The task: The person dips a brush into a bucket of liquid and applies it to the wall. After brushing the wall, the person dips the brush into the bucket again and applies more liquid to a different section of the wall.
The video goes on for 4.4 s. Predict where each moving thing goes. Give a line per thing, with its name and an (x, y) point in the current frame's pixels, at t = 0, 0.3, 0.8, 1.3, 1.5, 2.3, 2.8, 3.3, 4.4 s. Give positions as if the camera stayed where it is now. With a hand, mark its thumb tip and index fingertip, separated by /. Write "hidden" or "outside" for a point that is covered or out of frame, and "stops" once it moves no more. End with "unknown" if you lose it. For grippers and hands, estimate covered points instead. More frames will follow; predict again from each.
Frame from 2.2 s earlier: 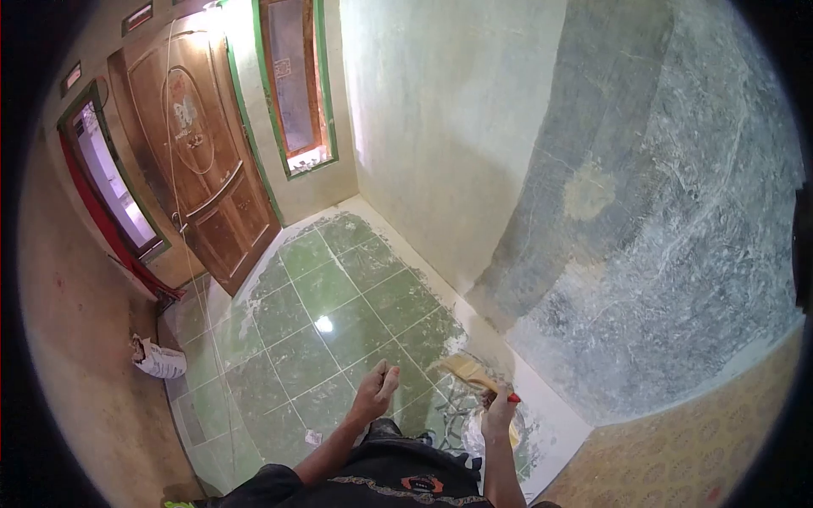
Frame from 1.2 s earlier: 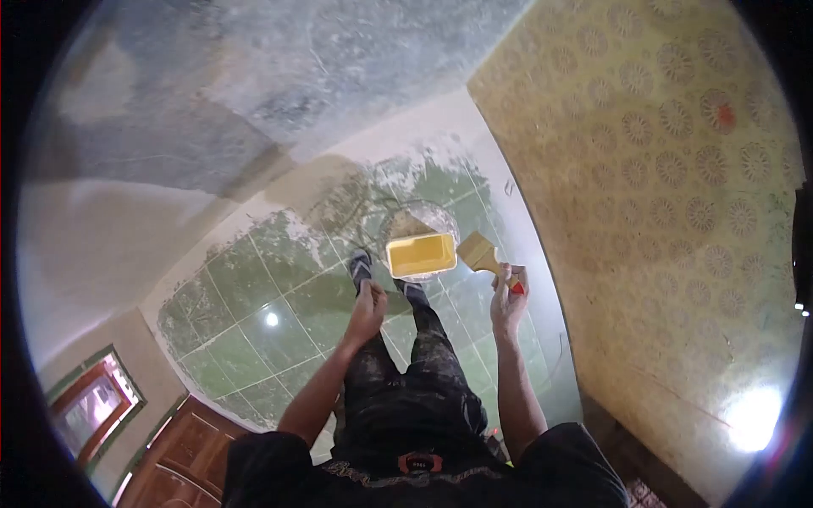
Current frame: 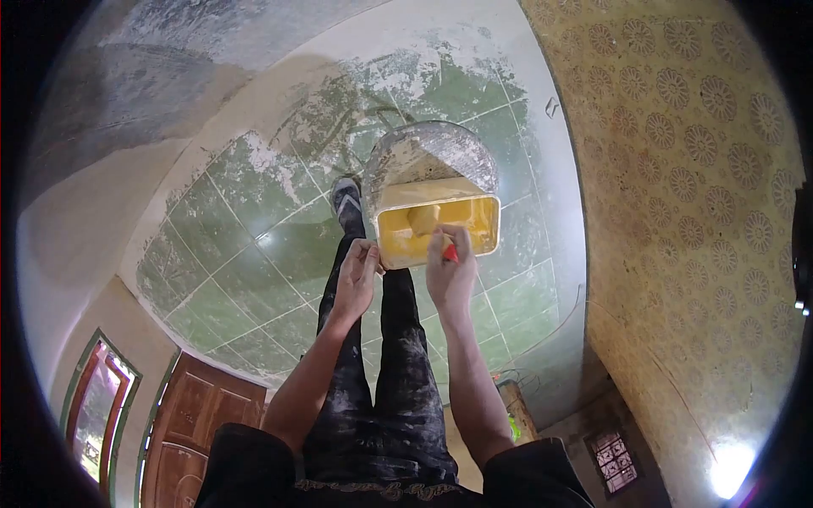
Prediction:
wide paintbrush with red-tipped wooden handle: (432, 230) (454, 255) (464, 262) (477, 276) (471, 273) outside hidden hidden hidden
left hand: (376, 248)/(381, 252) (378, 251)/(381, 254) (380, 253)/(381, 262) (379, 250)/(376, 259) (379, 253)/(374, 262) (213, 452)/(221, 444) unknown
right hand: (445, 236)/(447, 231) (462, 268)/(468, 259) (475, 289)/(477, 278) (480, 299)/(484, 288) (480, 302)/(482, 290) (627, 505)/(604, 498) unknown

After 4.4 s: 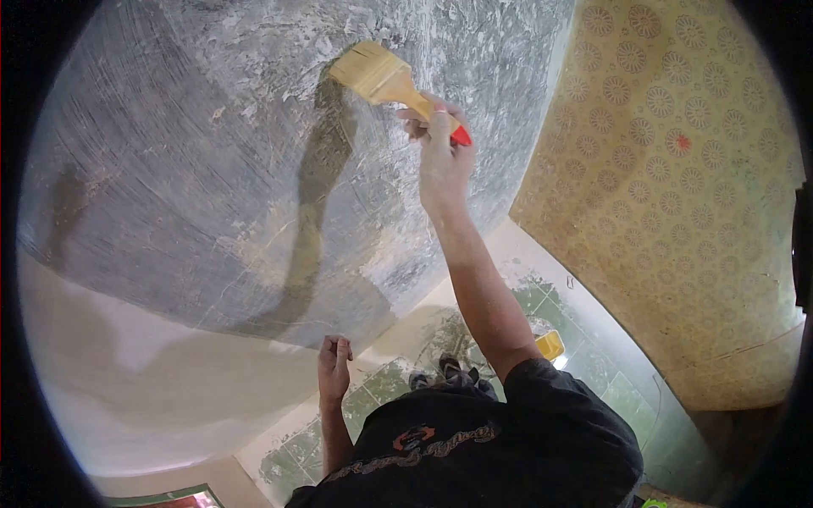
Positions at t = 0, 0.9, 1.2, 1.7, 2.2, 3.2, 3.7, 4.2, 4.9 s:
wide paintbrush with red-tipped wooden handle: (400, 91) (390, 163) (406, 240) (413, 217) (423, 84) (417, 148) (380, 98) (401, 231) (384, 238)
right hand: (441, 106)/(419, 105) (419, 180)/(408, 173) (413, 234)/(409, 236) (430, 222)/(423, 220) (459, 100)/(442, 91) (438, 159)/(427, 158) (410, 97)/(393, 104) (411, 223)/(407, 234) (394, 236)/(388, 247)

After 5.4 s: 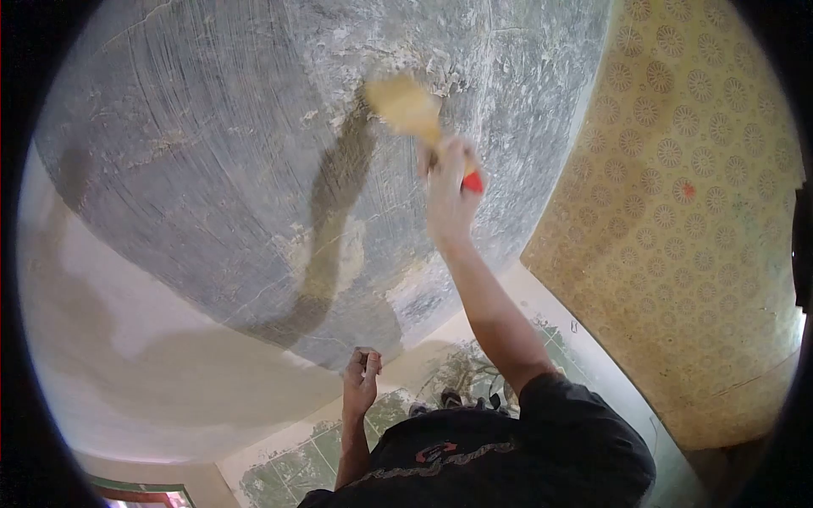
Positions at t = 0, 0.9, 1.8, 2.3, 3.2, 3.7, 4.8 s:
wide paintbrush with red-tipped wooden handle: (424, 127) (406, 204) (433, 243) (422, 154) (450, 257) (446, 172) (440, 191)
left hand: (374, 354)/(377, 358) (376, 349)/(378, 356) (369, 349)/(372, 356) (380, 343)/(383, 348) (373, 346)/(375, 353) (386, 344)/(388, 350) (380, 335)/(382, 341)
right hand: (449, 143)/(435, 151) (424, 212)/(414, 221) (443, 231)/(436, 245) (440, 160)/(429, 170) (459, 246)/(452, 251) (464, 189)/(453, 191) (458, 186)/(444, 196)

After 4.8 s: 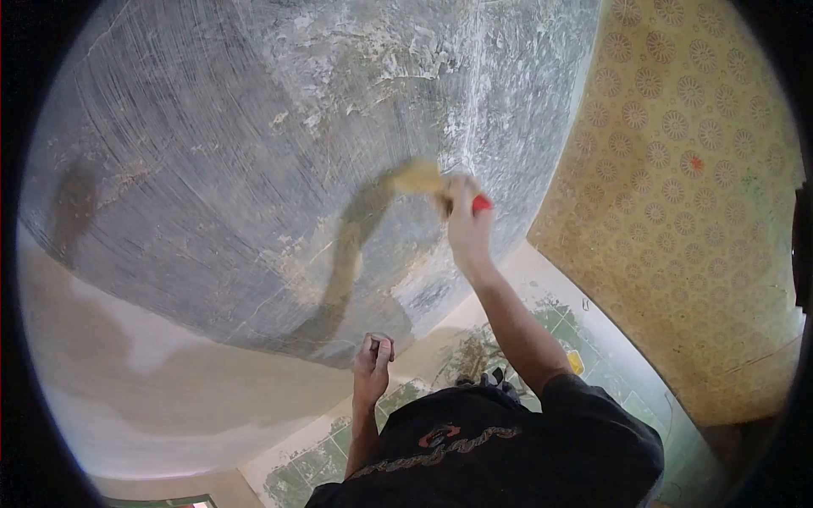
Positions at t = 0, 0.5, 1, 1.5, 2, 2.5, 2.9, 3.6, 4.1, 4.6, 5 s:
wide paintbrush with red-tipped wooden handle: (437, 185) (447, 257) (434, 221) (451, 124) (426, 205) (416, 281) (350, 137) (363, 132) (402, 113) (396, 126) (402, 129)
left hand: (386, 341)/(388, 347) (389, 345)/(390, 353) (400, 346)/(403, 354) (405, 348)/(407, 355) (394, 349)/(396, 357) (392, 356)/(395, 363) (399, 357)/(402, 360) (399, 366)/(402, 369) (390, 373)/(394, 375) stops
right hand: (456, 178)/(442, 190) (455, 248)/(445, 258) (454, 226)/(441, 232) (483, 148)/(467, 152) (440, 196)/(429, 210) (422, 276)/(416, 285) (384, 158)/(366, 168) (397, 141)/(380, 151) (402, 138)/(389, 143) (389, 144)/(387, 143) (437, 135)/(418, 145)

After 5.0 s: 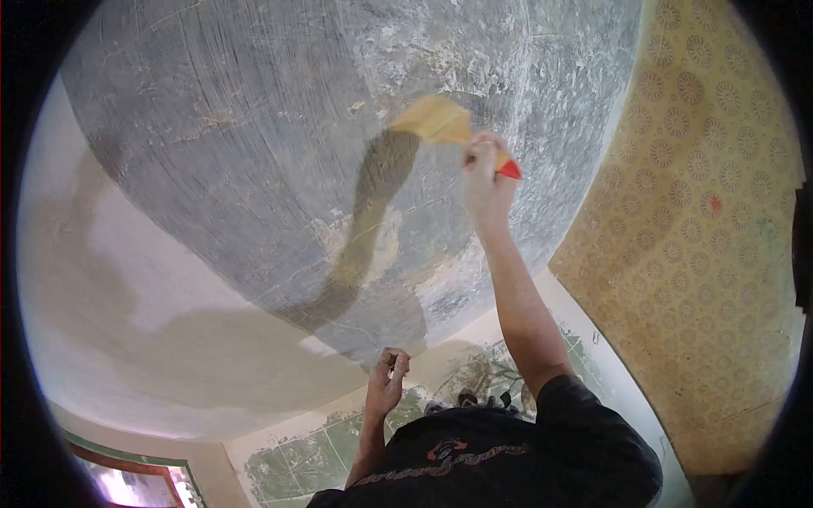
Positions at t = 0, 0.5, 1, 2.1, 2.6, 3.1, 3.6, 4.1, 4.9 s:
wide paintbrush with red-tipped wooden handle: (457, 132) (486, 127) (443, 135) (411, 146) (382, 171) (367, 177) (431, 179) (443, 73) (465, 216)
left hand: (404, 354)/(407, 360) (408, 348)/(410, 354) (413, 342)/(416, 347) (409, 339)/(413, 344) (413, 340)/(415, 345) (413, 341)/(416, 345) (412, 347)/(415, 352) (423, 345)/(424, 349) (431, 346)/(434, 352)
right hand: (484, 141)/(468, 147) (515, 136)/(505, 141) (463, 147)/(450, 155) (429, 164)/(416, 171) (402, 174)/(396, 186) (387, 200)/(379, 196) (448, 178)/(436, 190) (463, 91)/(444, 101) (484, 209)/(471, 220)

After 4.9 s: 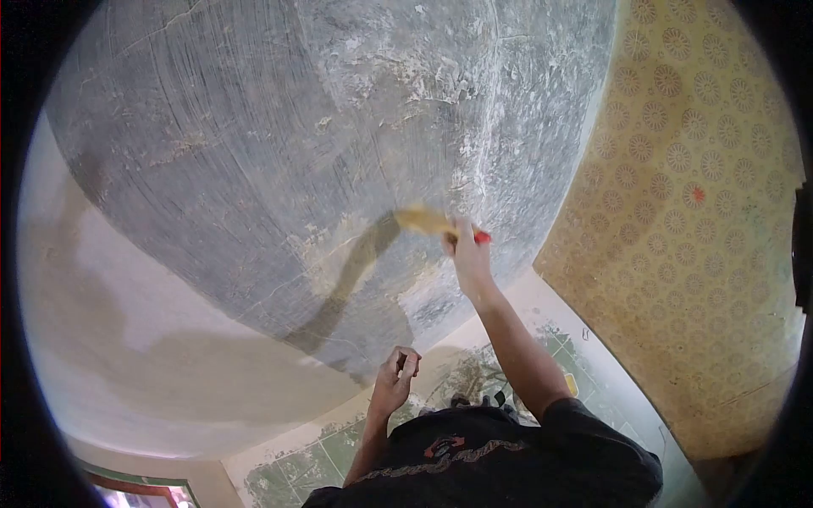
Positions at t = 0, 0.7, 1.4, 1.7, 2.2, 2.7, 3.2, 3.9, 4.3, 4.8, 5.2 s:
wide paintbrush with red-tipped wooden handle: (440, 225) (409, 245) (424, 275) (432, 185) (444, 261) (454, 273) (446, 187) (405, 229) (408, 211) (370, 213) (392, 238)
left hand: (414, 355)/(417, 361) (401, 363)/(405, 368) (382, 376)/(384, 383) (380, 374)/(385, 380) (409, 369)/(412, 373) (437, 370)/(440, 374) (446, 366)/(448, 370) (440, 371)/(443, 374) (420, 380)/(424, 383) (382, 391)/(388, 395) (375, 402)/(381, 405)
right hand: (459, 216)/(446, 228) (424, 252)/(415, 260) (431, 274)/(424, 283) (449, 177)/(439, 193) (450, 251)/(450, 266) (460, 269)/(453, 274) (462, 195)/(448, 203) (418, 236)/(408, 242) (418, 207)/(405, 218) (383, 231)/(372, 229) (399, 236)/(394, 244)

